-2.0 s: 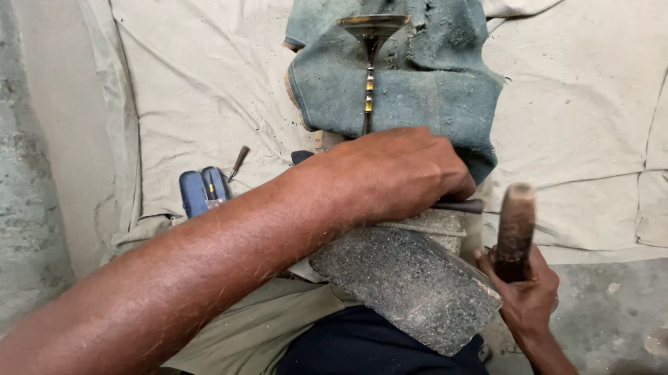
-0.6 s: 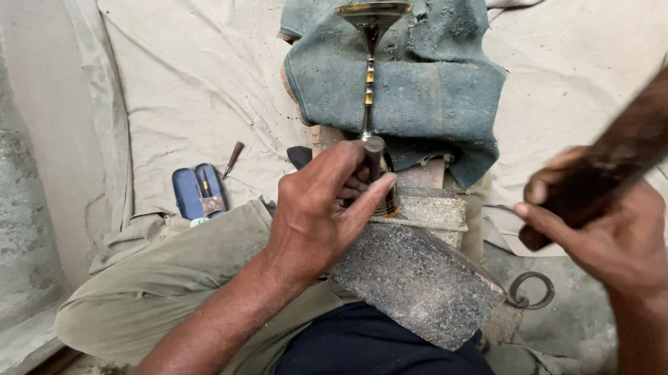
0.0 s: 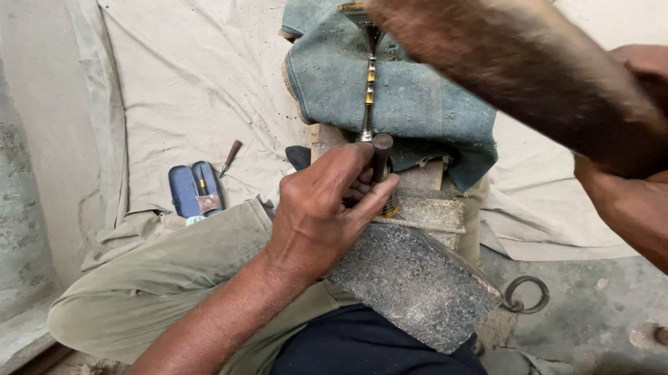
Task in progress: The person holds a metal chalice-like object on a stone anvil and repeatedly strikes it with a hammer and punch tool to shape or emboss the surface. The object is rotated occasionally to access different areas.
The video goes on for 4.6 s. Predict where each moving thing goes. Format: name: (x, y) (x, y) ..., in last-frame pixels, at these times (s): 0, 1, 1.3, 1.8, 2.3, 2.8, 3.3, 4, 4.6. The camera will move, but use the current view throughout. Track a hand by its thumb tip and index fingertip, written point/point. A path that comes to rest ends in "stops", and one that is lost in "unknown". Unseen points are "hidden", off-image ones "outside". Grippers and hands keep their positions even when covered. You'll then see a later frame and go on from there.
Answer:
wooden mallet stick: (543, 78) (591, 164) (508, 212) (523, 233) (501, 207) (499, 219) (582, 190) (549, 88) (555, 67)
metal punch chisel: (380, 161) (449, 165) (453, 201) (443, 198) (446, 167) (451, 197) (440, 159) (376, 142) (405, 136)
left hand: (391, 183)/(374, 155) (415, 186)/(435, 158) (433, 182)/(445, 189) (423, 210)/(457, 190) (422, 189)/(450, 163) (446, 173)/(458, 185) (425, 185)/(453, 143) (392, 164)/(367, 148) (407, 168)/(409, 121)
right hand: (569, 159)/(566, 128) (514, 218)/(523, 207) (490, 221)/(505, 212) (485, 223)/(504, 220) (478, 233)/(490, 223) (474, 230)/(487, 219) (498, 217)/(512, 206) (554, 156)/(574, 124) (544, 149)/(546, 127)

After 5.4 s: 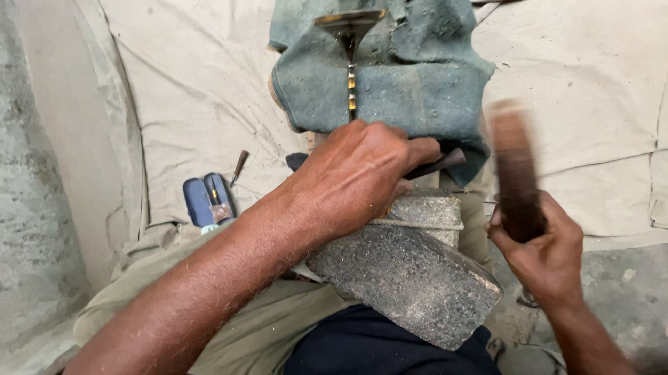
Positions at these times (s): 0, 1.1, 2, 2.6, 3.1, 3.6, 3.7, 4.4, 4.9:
wooden mallet stick: (516, 172) (539, 202) (568, 77) (501, 37) (509, 48) (541, 97) (513, 120) (565, 73) (523, 22)
metal punch chisel: (433, 165) (435, 175) (394, 127) (348, 142) (383, 126) (412, 133) (415, 140) (380, 113) (353, 119)
left hand: (410, 188)/(433, 150) (416, 190)/(450, 170) (390, 155)/(384, 124) (372, 153)/(346, 145) (389, 157)/(377, 122) (404, 166)/(405, 126) (401, 172)/(407, 138) (384, 149)/(380, 109) (372, 142)/(347, 125)
right hand: (493, 224)/(506, 206) (484, 232)/(497, 213) (527, 159)/(531, 139) (507, 89)/(500, 36) (518, 117)/(520, 92) (522, 182)/(523, 158) (512, 184)/(520, 161) (520, 149)/(532, 123) (513, 89)/(509, 45)

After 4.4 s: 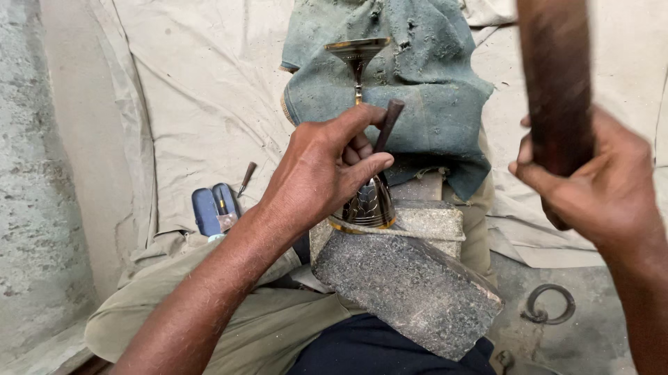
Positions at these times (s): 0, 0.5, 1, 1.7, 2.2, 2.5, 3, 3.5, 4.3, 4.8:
wooden mallet stick: (558, 94) (517, 48) (491, 98) (364, 38) (420, 34) (413, 96) (491, 61) (526, 88) (591, 149) (596, 217)
metal punch chisel: (385, 129) (359, 135) (393, 133) (336, 145) (356, 142) (367, 142) (383, 149) (396, 158) (419, 178) (319, 176)
left hand: (389, 163)/(385, 126) (377, 156)/(353, 140) (395, 162)/(386, 129) (363, 163)/(340, 145) (373, 163)/(352, 140) (381, 167)/(363, 134) (388, 178)/(378, 140) (393, 184)/(387, 153) (397, 204)/(409, 175) (343, 198)/(332, 163)
right hand: (518, 164)/(529, 140) (509, 108)/(504, 69) (546, 157)/(537, 128) (477, 85)/(454, 40) (499, 101)/(476, 63) (507, 111)/(488, 85) (509, 142)/(509, 112) (537, 182)/(527, 162) (511, 221)/(521, 205) (504, 226)/(528, 208)

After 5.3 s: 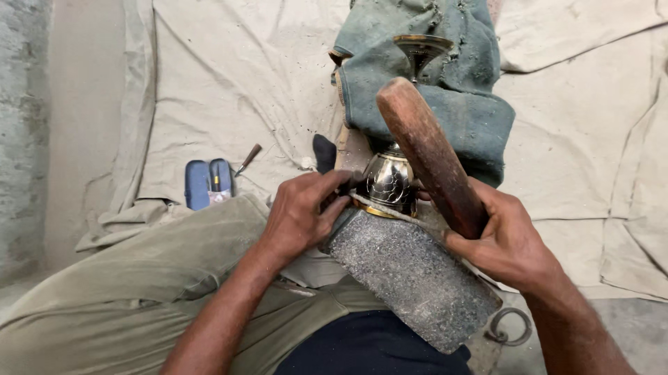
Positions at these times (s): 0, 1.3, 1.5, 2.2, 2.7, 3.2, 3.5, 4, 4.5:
wooden mallet stick: (433, 158) (538, 216) (531, 232) (597, 230) (569, 72) (512, 44) (612, 99) (551, 158) (551, 245)
metal punch chisel: (348, 185) (463, 162) (468, 178) (457, 163) (414, 130) (376, 135) (424, 134) (449, 144) (459, 189)
black and gold metal goblet: (395, 151) (407, 114) stops
left hand: (348, 200)/(350, 175) (444, 175)/(479, 148) (448, 176)/(475, 173) (436, 182)/(468, 153) (413, 159)/(413, 117) (394, 155)/(376, 139) (421, 164)/(420, 122) (435, 170)/(449, 140) (438, 178)/(461, 180)
right hand: (451, 236)/(431, 189) (496, 246)/(511, 237) (494, 250)/(505, 249) (515, 236)/(528, 233) (541, 159)/(545, 106) (544, 129)/(515, 89) (518, 138)/(551, 100) (520, 225)/(538, 213) (502, 245)/(519, 246)

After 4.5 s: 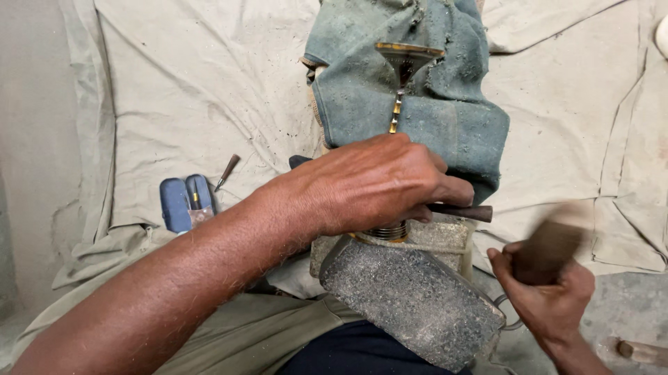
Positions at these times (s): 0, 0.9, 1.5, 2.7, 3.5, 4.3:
wooden mallet stick: (550, 246) (628, 137) (469, 124) (596, 129) (585, 256) (606, 125)
metal punch chisel: (456, 210) (414, 155) (395, 161) (422, 165) (459, 220) (409, 177)
left hand: (433, 200)/(458, 199) (407, 194)/(415, 144) (400, 193)/(392, 150) (418, 193)/(416, 153) (433, 198)/(466, 202) (409, 204)/(408, 159)
right hand: (499, 248)/(516, 247) (543, 195)/(564, 180) (545, 154)/(524, 123) (532, 199)/(542, 169) (505, 249)/(518, 252) (541, 207)/(557, 179)

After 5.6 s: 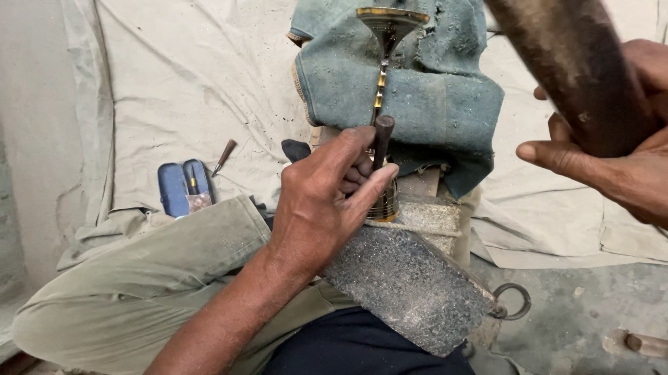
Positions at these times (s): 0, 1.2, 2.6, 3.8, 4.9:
wooden mallet stick: (572, 68) (574, 260) (531, 105) (510, 143) (527, 87)
metal punch chisel: (381, 144) (452, 216) (386, 160) (421, 162) (361, 166)
left hand: (392, 175)/(377, 136) (428, 193)/(455, 198) (392, 188)/(383, 152) (410, 193)/(413, 156) (385, 185)/(358, 158)
right hand: (533, 153)/(550, 103) (495, 231)/(506, 238) (541, 172)/(535, 117) (531, 222)/(547, 202) (573, 145)/(602, 76)

